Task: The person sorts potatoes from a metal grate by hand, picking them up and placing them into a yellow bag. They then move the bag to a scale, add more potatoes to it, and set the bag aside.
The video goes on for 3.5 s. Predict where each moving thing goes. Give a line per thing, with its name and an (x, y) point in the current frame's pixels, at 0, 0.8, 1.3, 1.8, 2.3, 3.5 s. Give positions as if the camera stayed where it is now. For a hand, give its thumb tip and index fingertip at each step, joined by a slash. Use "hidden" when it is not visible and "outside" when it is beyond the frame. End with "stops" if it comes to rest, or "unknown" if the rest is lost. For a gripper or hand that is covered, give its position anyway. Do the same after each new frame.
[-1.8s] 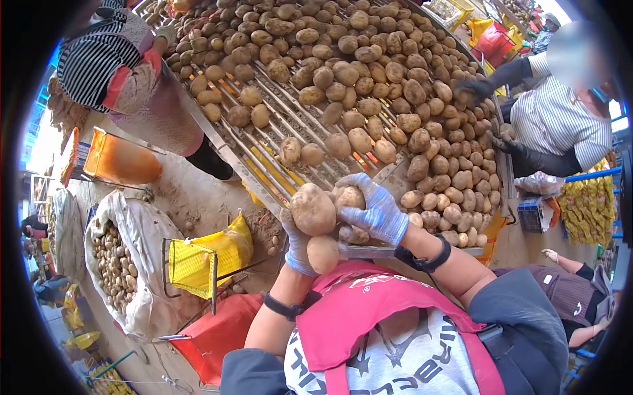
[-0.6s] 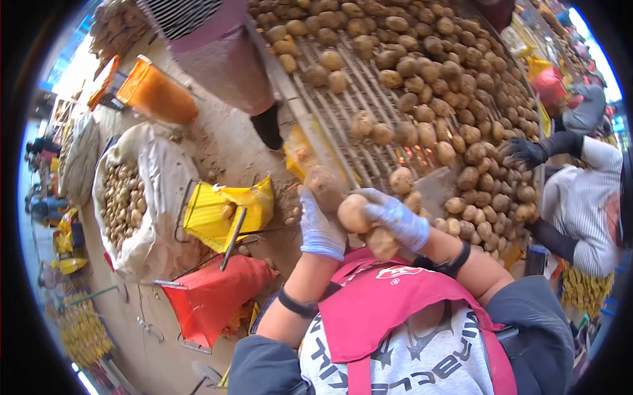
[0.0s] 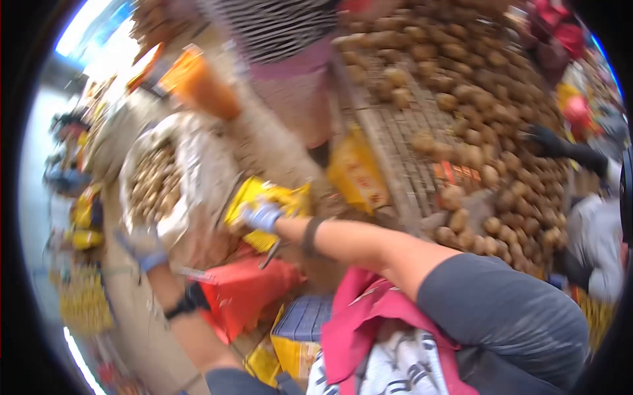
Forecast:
pair of potatoes: hidden hidden (506, 137) (500, 144) (429, 205) (242, 243)
handful of large potatoes: hidden hidden hidden (517, 196) (487, 185) (296, 225)
left hand: (120, 230)/(125, 214) (475, 193)/(480, 185) (502, 148)/(500, 135) (514, 138)/(501, 133) (417, 191)/(429, 186) (219, 234)/(242, 227)
right hand: (243, 209)/(255, 206) (515, 189)/(516, 181) (511, 161)/(509, 143) (519, 207)/(515, 182) (495, 198)/(484, 185) (288, 208)/(279, 229)

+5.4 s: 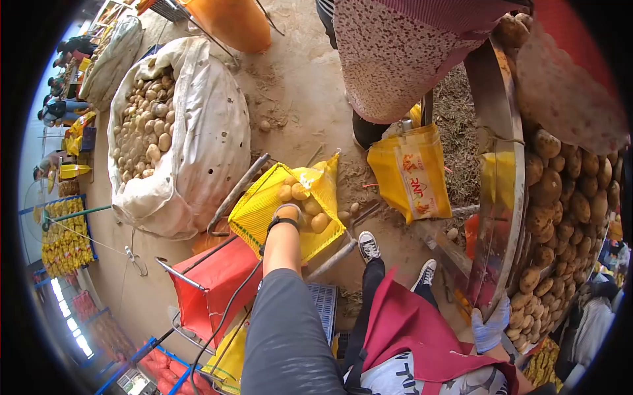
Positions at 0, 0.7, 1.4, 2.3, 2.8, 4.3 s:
large blotchy potato: hidden (259, 292) (268, 241) (560, 322) (538, 361) (516, 343)
large pale potato: hidden hidden hidden (567, 325) (573, 342) (530, 357)
left hand: (289, 194)/(290, 181) (257, 317)/(256, 256) (270, 240)/(268, 229) (576, 303)/(573, 297) (565, 331)/(558, 328) (537, 321)/(536, 312)
right hand: (476, 313)/(504, 293) (478, 307)/(501, 288) (482, 323)/(493, 308) (572, 324)/(568, 302) (566, 345)/(581, 319) (541, 330)/(556, 317)

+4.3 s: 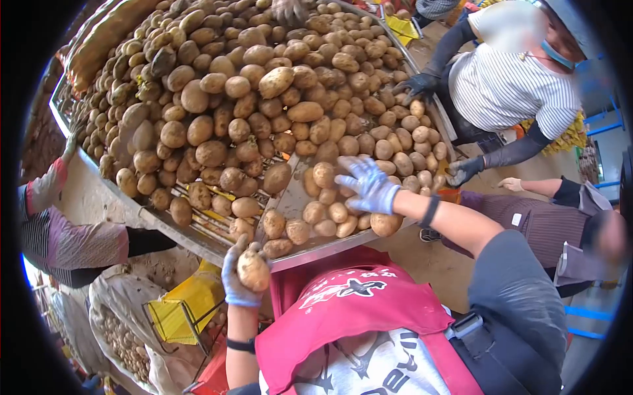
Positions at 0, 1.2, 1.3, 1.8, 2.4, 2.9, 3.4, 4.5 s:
large blotchy potato: (253, 271) (275, 278) (284, 272) (319, 247) (315, 267) (299, 273) (292, 285) (263, 306)
large dirty potato: hidden hidden (298, 173) (300, 211) (290, 229) (279, 237) (266, 248) (237, 274)
left hand: (228, 249)/(243, 235) (255, 253)/(264, 240) (261, 242)/(277, 230) (312, 226)/(312, 203) (270, 233)/(300, 214) (243, 250)/(303, 232) (238, 257)/(282, 230) (222, 283)/(252, 264)
right hand: (352, 196)/(340, 173) (301, 183)/(294, 164) (301, 185)/(289, 167) (300, 195)/(283, 192) (288, 240)/(272, 196) (281, 192)/(274, 189) (290, 266)/(272, 252) (235, 246)/(231, 242)

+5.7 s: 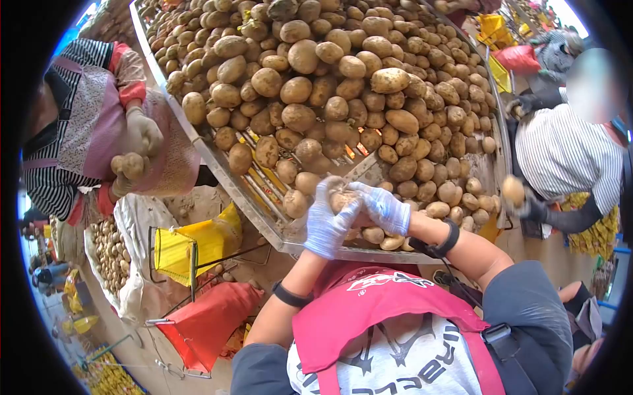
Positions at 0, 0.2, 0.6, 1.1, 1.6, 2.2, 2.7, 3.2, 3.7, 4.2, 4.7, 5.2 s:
yellow mesh bag: (196, 245) (196, 245) (196, 245) (196, 245) (196, 245) (196, 245) (196, 245) (196, 245) (200, 247) (223, 242) (211, 247) (207, 270)
metal bag stand: (194, 269) (194, 269) (194, 269) (194, 269) (194, 269) (194, 269) (194, 269) (194, 269) (187, 265) (151, 279) (210, 261) (218, 226)
large dirty potato: (344, 201) (341, 209) (254, 279) (184, 340) (180, 333) (160, 294) (156, 294) (152, 273) hidden hidden hidden hidden
left hand: (352, 198)/(341, 184) (324, 198)/(324, 189) (250, 289)/(235, 275) (180, 352)/(178, 324) (170, 331)/(182, 319) (160, 299)/(153, 289) (152, 297)/(158, 289) (174, 296)/(176, 294) (159, 270)/(161, 271) (158, 288)/(148, 287) (198, 299)/(213, 297) (224, 306)/(229, 304)
right hand: (354, 218)/(345, 191) (341, 222)/(335, 193) (253, 269)/(258, 265) (184, 337)/(182, 329) (168, 325)/(171, 322) (156, 285)/(165, 288) (143, 279)/(163, 294) (152, 274)/(150, 263) (174, 241)/(182, 227) (206, 228)/(207, 229) (189, 234)/(192, 234) (170, 268)/(173, 270)

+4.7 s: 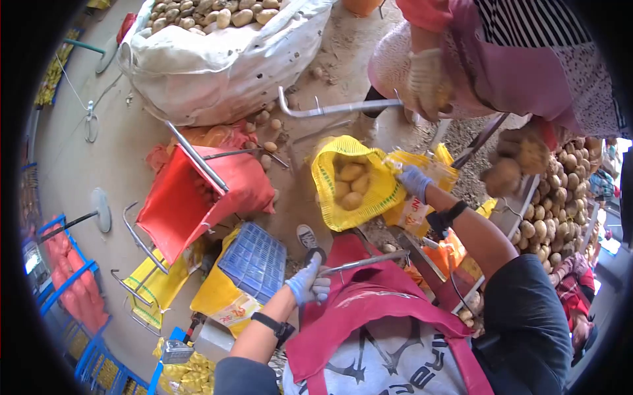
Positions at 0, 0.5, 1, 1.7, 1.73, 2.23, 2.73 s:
yellow mesh bag: (354, 183) (309, 195) (275, 273) (276, 379) (276, 385) outside (220, 394)
metal bag stand: (341, 193) (354, 156) stops
left hand: (312, 231)/(318, 241) (294, 241)/(296, 241) (316, 306)/(318, 304) (273, 384)/(276, 384) (273, 389)/(276, 388) outside outside
right hand: (395, 180)/(390, 177) (343, 171)/(335, 172) (248, 262)/(252, 263) (284, 380)/(287, 380) (285, 388)/(287, 387) outside outside

